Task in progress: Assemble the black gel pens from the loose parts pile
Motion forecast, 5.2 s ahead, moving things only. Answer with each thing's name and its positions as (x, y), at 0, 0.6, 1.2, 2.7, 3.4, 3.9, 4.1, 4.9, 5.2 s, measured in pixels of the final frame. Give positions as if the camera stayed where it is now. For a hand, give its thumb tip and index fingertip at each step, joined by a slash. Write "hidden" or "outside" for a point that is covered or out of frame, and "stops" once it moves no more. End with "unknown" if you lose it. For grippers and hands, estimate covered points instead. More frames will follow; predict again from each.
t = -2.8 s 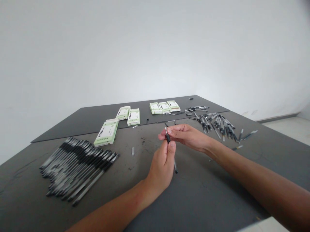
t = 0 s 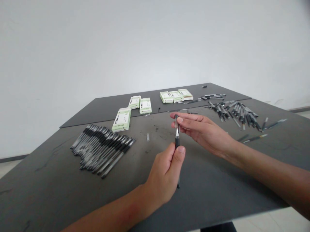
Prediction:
black gel pen: (177, 152) (177, 153) (177, 154) (123, 158) (124, 156) (117, 161) stops
clear pen cap with black clip: (176, 121) (176, 123) (175, 132) hidden hidden hidden hidden hidden hidden
left hand: (183, 146)/(178, 165) (183, 148)/(179, 167) (181, 146)/(178, 164) (128, 163)/(125, 161) (131, 155)/(127, 156) (192, 145)/(185, 145) (192, 151)/(187, 151) (194, 155)/(190, 156) (195, 155)/(190, 157)
right hand: (178, 120)/(170, 116) (177, 122)/(169, 117) (176, 129)/(167, 125) (182, 121)/(174, 114) (185, 118)/(176, 112) (203, 108)/(203, 108) (208, 121)/(208, 120) (225, 107)/(226, 106) (220, 111)/(226, 114)

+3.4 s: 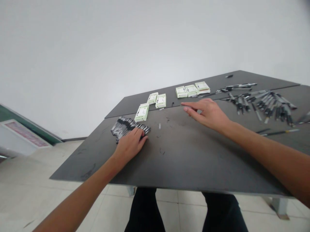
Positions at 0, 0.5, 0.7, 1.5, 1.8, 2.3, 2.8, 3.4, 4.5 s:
clear pen barrel with black grip: hidden hidden hidden hidden (240, 105) (236, 105) (238, 95) (188, 126) (189, 127)
left hand: (145, 137)/(143, 138) (193, 133)/(189, 133) (193, 138)/(190, 138) (195, 141)/(192, 143) (196, 141)/(192, 143) (196, 141)/(191, 144) (191, 132)/(190, 134) (186, 126)/(188, 127) (188, 130)/(189, 129)
right hand: (187, 109)/(181, 104) (213, 100)/(215, 100) (218, 113)/(219, 113) (244, 98)/(247, 97) (238, 103)/(247, 106) (232, 103)/(244, 105) (226, 96)/(235, 103) (202, 104)/(207, 112) unknown

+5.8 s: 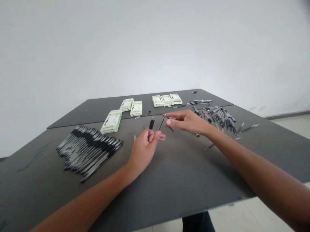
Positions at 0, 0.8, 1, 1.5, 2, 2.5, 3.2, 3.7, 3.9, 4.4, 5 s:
clear pen barrel with black grip: (150, 131) (160, 138) (160, 138) (160, 137) (161, 137) (163, 137) (166, 139) (167, 141) (168, 141) (169, 142) (159, 133)
thin ink refill: (162, 124) (179, 107) (179, 107) (168, 118) hidden hidden hidden hidden hidden hidden hidden
silver cone pen tip: hidden hidden hidden hidden hidden hidden hidden hidden hidden (205, 116) (179, 107)
left hand: (160, 131)/(151, 141) (161, 136)/(160, 157) (161, 136)/(160, 158) (162, 135)/(160, 156) (163, 136)/(161, 154) (165, 138)/(162, 155) (167, 140)/(164, 155) (169, 142)/(164, 156) (170, 143)/(165, 156) (170, 143)/(166, 156) (161, 133)/(159, 150)
right hand: (165, 124)/(161, 120) (182, 97)/(178, 102) (181, 98)/(178, 103) (171, 110)/(168, 113) (192, 103)/(195, 109) (197, 127)/(198, 125) (213, 116)/(214, 115) (208, 117)/(206, 115) (208, 117)/(205, 114) (206, 116)/(205, 117) (179, 106)/(177, 109)

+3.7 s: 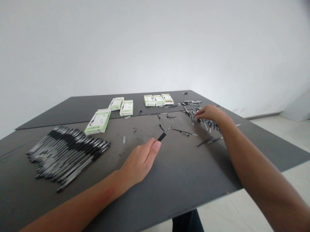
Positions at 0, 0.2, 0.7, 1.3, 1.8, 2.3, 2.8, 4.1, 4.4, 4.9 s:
clear pen barrel with black grip: (158, 142) (159, 142) (159, 143) (149, 134) (150, 135) (151, 136) (151, 136) (151, 138) stops
silver cone pen tip: hidden hidden (195, 117) (170, 108) (159, 118) (162, 119) (163, 121) (157, 122) (152, 122) (149, 122)
left hand: (159, 143)/(154, 158) (160, 143)/(155, 158) (161, 144)/(156, 157) (151, 134)/(149, 151) (152, 134)/(146, 149) (153, 137)/(145, 150) (153, 137)/(145, 150) (154, 138)/(152, 148) stops
right hand: (197, 117)/(196, 115) (197, 118)/(195, 115) (196, 117)/(194, 118) (170, 106)/(168, 109) (160, 120)/(157, 117) (163, 119)/(159, 118) (163, 120)/(159, 117) (155, 126)/(156, 126) (153, 121)/(144, 123) (150, 123)/(143, 124)

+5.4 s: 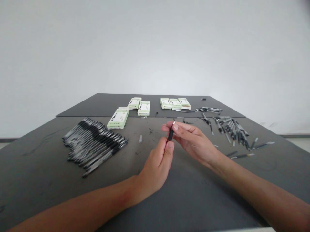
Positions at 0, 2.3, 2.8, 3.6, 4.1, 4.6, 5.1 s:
silver cone pen tip: (173, 124) (174, 125) (172, 124) (179, 127) (182, 128) (180, 127) (179, 126)
clear pen cap with black clip: hidden hidden hidden (202, 110) (200, 111) (198, 105) (176, 118)
left hand: (172, 142)/(171, 154) (171, 140)/(172, 144) (172, 139)/(171, 150) (173, 143)/(174, 153) (176, 143)/(173, 156) (175, 143)/(173, 154) (176, 140)/(172, 153)
right hand: (173, 126)/(165, 125) (172, 129)/(165, 125) (188, 113)/(175, 109) (202, 106)/(203, 103) (201, 111)/(202, 111) (198, 105)/(199, 105) (177, 119)/(171, 116)

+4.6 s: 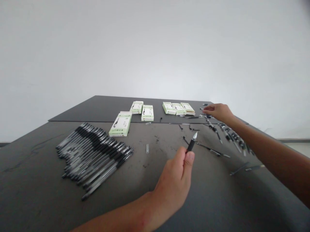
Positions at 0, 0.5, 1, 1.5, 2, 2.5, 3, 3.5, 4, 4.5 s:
clear pen barrel with black grip: (188, 153) (189, 151) (193, 155) (191, 155) (189, 153) (185, 152) (184, 151) (184, 152) (188, 153) (172, 146)
clear pen cap with black clip: (204, 111) (192, 126) (203, 131) (199, 135) (196, 136) (193, 136) (191, 136) (191, 137) (197, 136) (182, 130)
left hand: (192, 154)/(188, 167) (193, 152)/(188, 166) (198, 156)/(190, 171) (196, 155)/(191, 170) (194, 153)/(189, 168) (189, 152)/(187, 166) (188, 151)/(189, 156) (189, 151)/(190, 161) (191, 154)/(191, 159) (178, 145)/(173, 152)
right hand: (203, 111)/(204, 110) (194, 127)/(185, 123) (205, 127)/(196, 129) (200, 134)/(190, 134) (197, 140)/(190, 121) (192, 148)/(184, 127) (191, 149)/(182, 126) (190, 150)/(183, 128) (197, 153)/(188, 123) (207, 137)/(209, 109)

